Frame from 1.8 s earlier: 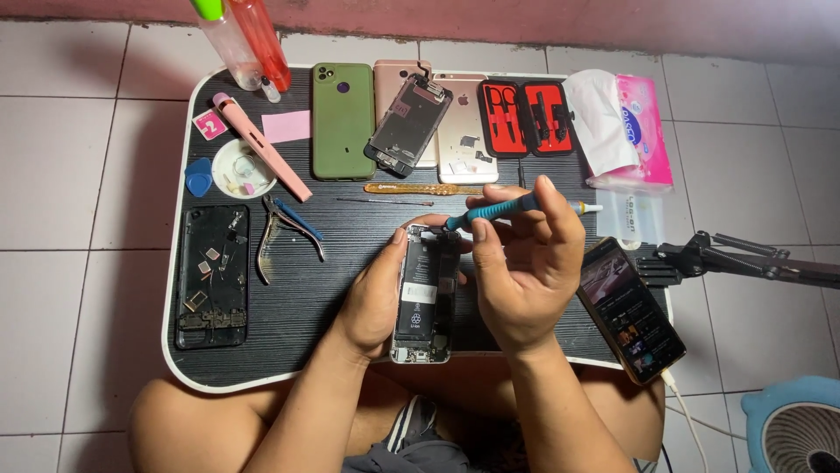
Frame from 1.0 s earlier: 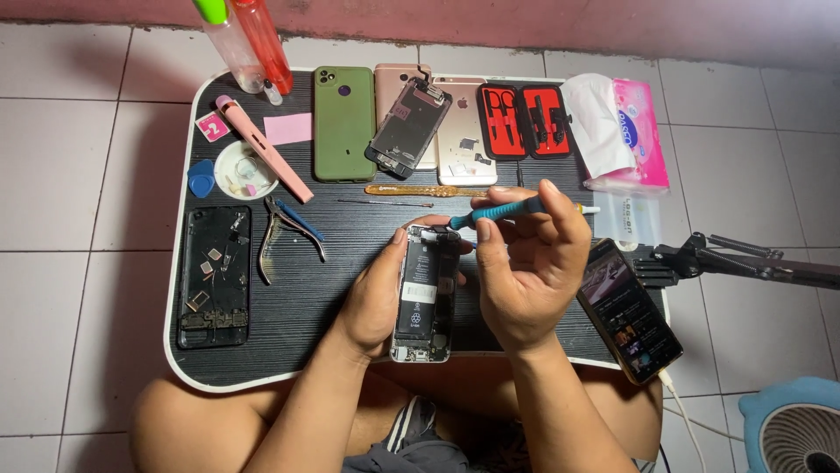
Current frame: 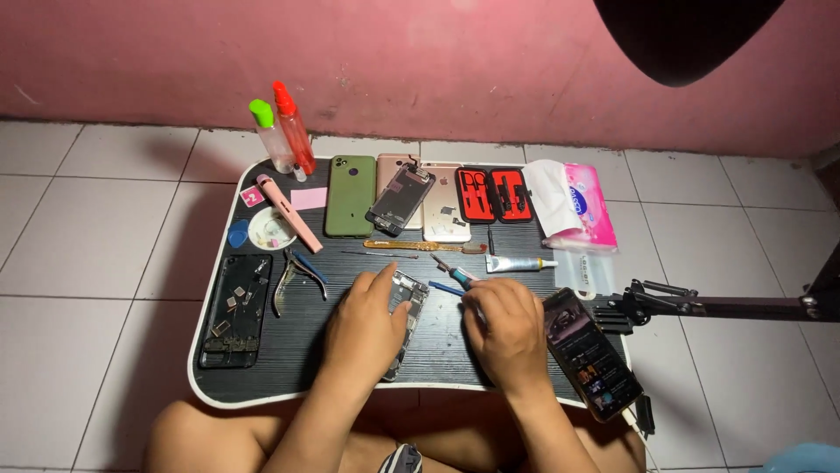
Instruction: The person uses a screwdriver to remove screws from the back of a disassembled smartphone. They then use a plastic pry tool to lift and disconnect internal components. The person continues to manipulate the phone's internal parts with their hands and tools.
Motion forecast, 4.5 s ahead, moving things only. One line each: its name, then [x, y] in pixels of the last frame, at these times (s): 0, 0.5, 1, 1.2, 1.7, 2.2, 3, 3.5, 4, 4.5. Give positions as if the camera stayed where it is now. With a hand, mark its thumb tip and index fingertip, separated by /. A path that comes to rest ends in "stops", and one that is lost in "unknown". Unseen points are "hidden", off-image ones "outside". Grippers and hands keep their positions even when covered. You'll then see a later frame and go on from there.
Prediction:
thin metal pry tool: [379, 255] [379, 255] [379, 255] [379, 255] [379, 255] [379, 262] [433, 304] [443, 293] [441, 302] [442, 302]
left hand: [405, 304]/[390, 263] [395, 305]/[383, 287] [239, 272]/[242, 270] [303, 274]/[305, 270] [367, 255]/[367, 260] [368, 256]/[374, 253] [398, 302]/[397, 301] [413, 307]/[379, 274] [416, 325]/[393, 290] [416, 325]/[396, 290]
right hand: [467, 306]/[469, 299] [466, 306]/[466, 301] [459, 309]/[470, 304] [455, 311]/[468, 310] [459, 307]/[467, 310] [458, 310]/[465, 313] [478, 299]/[454, 301] [461, 294]/[445, 290] [443, 307]/[437, 297] [439, 307]/[435, 298]

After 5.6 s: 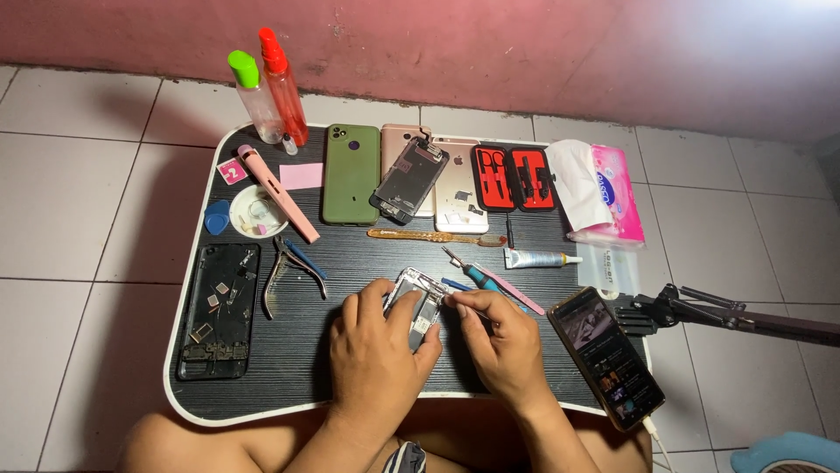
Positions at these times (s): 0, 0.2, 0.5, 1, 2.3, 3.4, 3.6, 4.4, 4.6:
opened white smartphone with exposed battery: [409, 322] [408, 321] [409, 322] [408, 321] [410, 324] [417, 321] [421, 328] [421, 335] [422, 337]
teal screwdriver: [478, 276] [478, 276] [478, 276] [478, 276] [478, 276] [478, 276] [481, 275] [491, 270] [508, 282]
thin metal pry tool: [463, 306] [463, 305] [464, 306] [466, 306] hidden [386, 255] stops
dark blue plastic pry tool: [461, 285] [461, 285] [461, 285] [461, 285] [461, 285] [461, 285] [461, 285] [474, 299] [478, 295]
left hand: [432, 328]/[416, 296] [432, 327]/[416, 297] [431, 328]/[417, 297] [432, 328]/[416, 298] [443, 332]/[411, 303] [443, 351]/[419, 317] [449, 347]/[421, 315] [422, 356]/[434, 325] [431, 366]/[443, 334]
right hand: [462, 310]/[456, 299] [462, 309]/[456, 298] [463, 310]/[457, 299] [465, 310]/[457, 298] [511, 296]/[497, 276] [495, 277]/[503, 269] [496, 298]/[510, 290] [515, 297]/[519, 281] [519, 305]/[515, 292]

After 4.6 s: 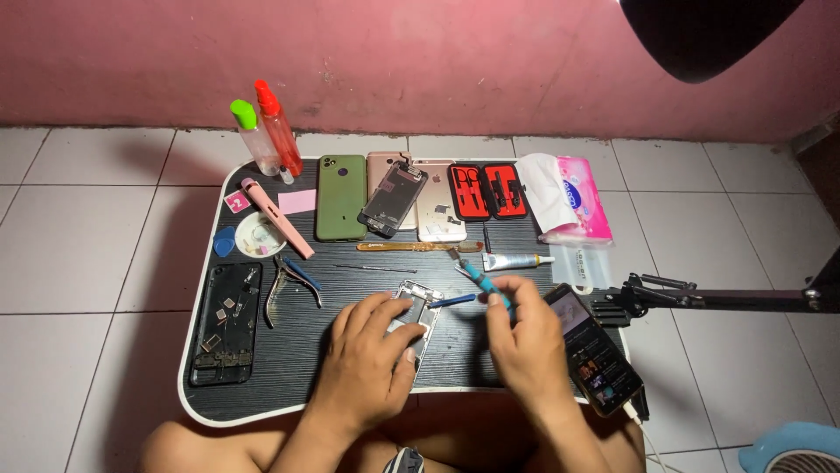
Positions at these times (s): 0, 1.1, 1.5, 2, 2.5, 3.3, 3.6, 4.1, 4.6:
opened white smartphone with exposed battery: [404, 334] [401, 327] [407, 311] [413, 319] [411, 317] [413, 317] stops
teal screwdriver: [483, 282] [494, 302] [510, 285] [464, 267] [451, 270] [449, 269] [441, 267] [433, 269] [435, 260]
left hand: [412, 357]/[422, 330] [423, 314]/[402, 270] [408, 284]/[395, 239] [418, 289]/[416, 264] [424, 291]/[415, 264] [425, 287]/[417, 264] [435, 296]/[424, 271] [425, 294]/[422, 270] [416, 293]/[419, 267]
right hand: [490, 300]/[487, 289] [501, 322]/[508, 308] [533, 289]/[528, 282] [435, 276]/[486, 252] [431, 279]/[476, 258] [428, 281]/[475, 255] [439, 277]/[462, 252] [433, 285]/[450, 256] [451, 275]/[456, 240]

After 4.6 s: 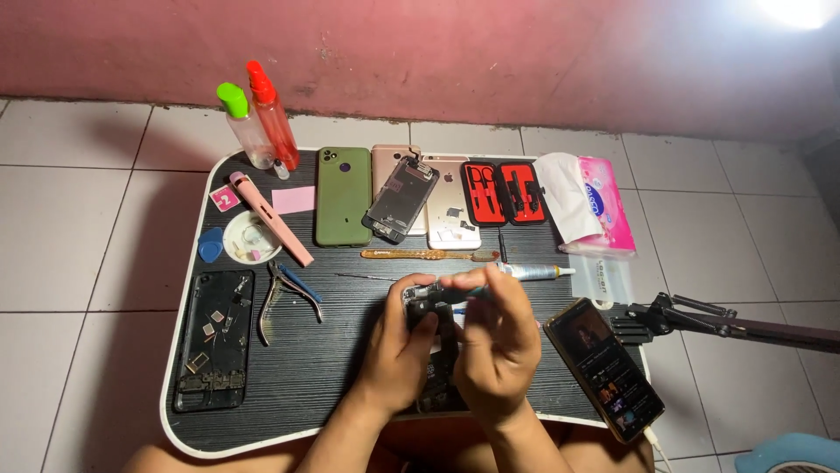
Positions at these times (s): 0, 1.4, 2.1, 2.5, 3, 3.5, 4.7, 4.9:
opened white smartphone with exposed battery: [432, 347] [410, 347] [417, 330] [413, 339] stops
teal screwdriver: [462, 293] [527, 291] [519, 306] [519, 307] [508, 311] [507, 315] [497, 316] [498, 316]
left hand: [430, 317]/[433, 287] [431, 321]/[401, 275] [457, 326]/[445, 308] [455, 320]/[451, 319] [395, 228]/[396, 227] [364, 216]/[367, 212] [342, 219]/[348, 219] [330, 216]/[347, 213]
right hand: [476, 307]/[488, 272] [538, 289]/[575, 260] [531, 303]/[557, 280] [530, 304]/[558, 277] [522, 307]/[542, 284] stops

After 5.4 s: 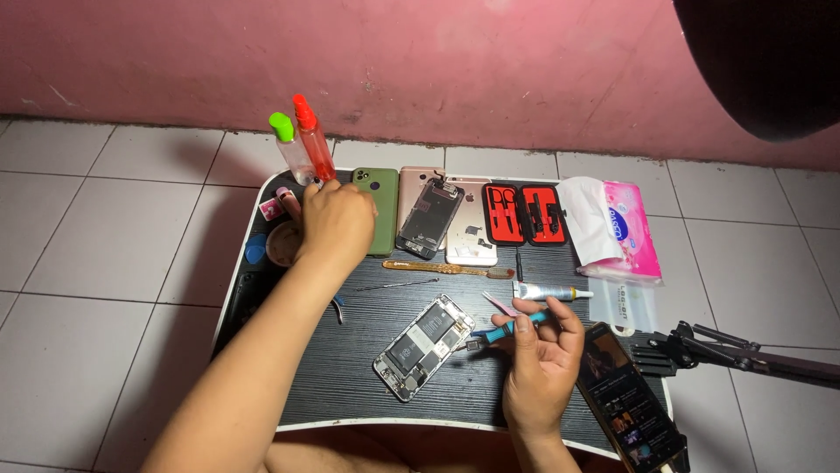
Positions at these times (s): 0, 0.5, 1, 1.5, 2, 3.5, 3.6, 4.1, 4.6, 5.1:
opened white smartphone with exposed battery: [423, 348] [423, 348] [423, 348] [423, 348] [425, 348] [409, 349] [413, 351] [436, 346] [440, 344] [437, 351]
teal screwdriver: [505, 330] [511, 328] [507, 329] [513, 328] [512, 325] [459, 348] [472, 353] stops
pink tweezers: [507, 310] [507, 310] [507, 310] [507, 310] [507, 310] [507, 310] [507, 310] [504, 299] [461, 312] [453, 310]
left hand: [359, 215]/[372, 216] [257, 250]/[260, 251] [239, 294]/[252, 296] [356, 327]/[339, 330] [443, 379]/[402, 327] [408, 320]/[407, 284] [411, 321]/[414, 288] [436, 317]/[436, 285] [431, 331]/[443, 274] [434, 331]/[456, 283]
right hand: [523, 322]/[547, 302] [527, 321]/[551, 301] [524, 322]/[549, 302] [522, 325]/[568, 296] [521, 324]/[556, 320] [447, 366]/[462, 358] [478, 327]/[487, 311] [497, 299]/[498, 296] [460, 327]/[457, 312] [458, 320]/[449, 306]

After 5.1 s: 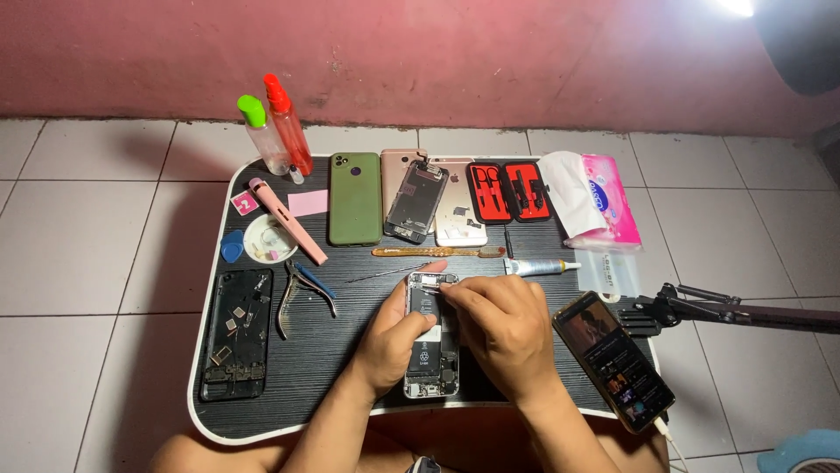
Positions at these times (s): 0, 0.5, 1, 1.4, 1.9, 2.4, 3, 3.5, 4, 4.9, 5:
opened white smartphone with exposed battery: [432, 335] [432, 336] [433, 338] [434, 337] [389, 346] [387, 345] [399, 348] [421, 335] [429, 340] stops
teal screwdriver: [467, 334] [467, 334] [467, 334] [467, 334] [467, 334] [467, 334] [463, 342] [492, 310] [519, 281] [486, 280] [487, 280]
pink tweezers: [450, 292] [452, 295] [459, 299] [463, 294] [382, 235] [383, 237] [499, 286] [499, 286] [499, 286] hidden hidden
tiny metal phone bracket: hidden [433, 293] [436, 293] [441, 286] [363, 234] stops
left hand: [429, 316]/[446, 265] [430, 317]/[446, 266] [426, 319]/[439, 268] [427, 321]/[439, 270] [385, 324]/[393, 278] [383, 322]/[394, 274] [344, 299]/[408, 271] [386, 290]/[429, 261] [402, 290]/[440, 273] [430, 310]/[440, 271] [431, 310]/[441, 272]
right hand: [455, 302]/[445, 288] [452, 299]/[447, 290] [453, 300]/[447, 294] [459, 295]/[453, 288] [387, 235]/[387, 233] [403, 229]/[411, 236] [453, 358]/[473, 332] [498, 329]/[495, 298] [528, 287]/[527, 268] [459, 289]/[517, 270] [459, 290]/[516, 268]

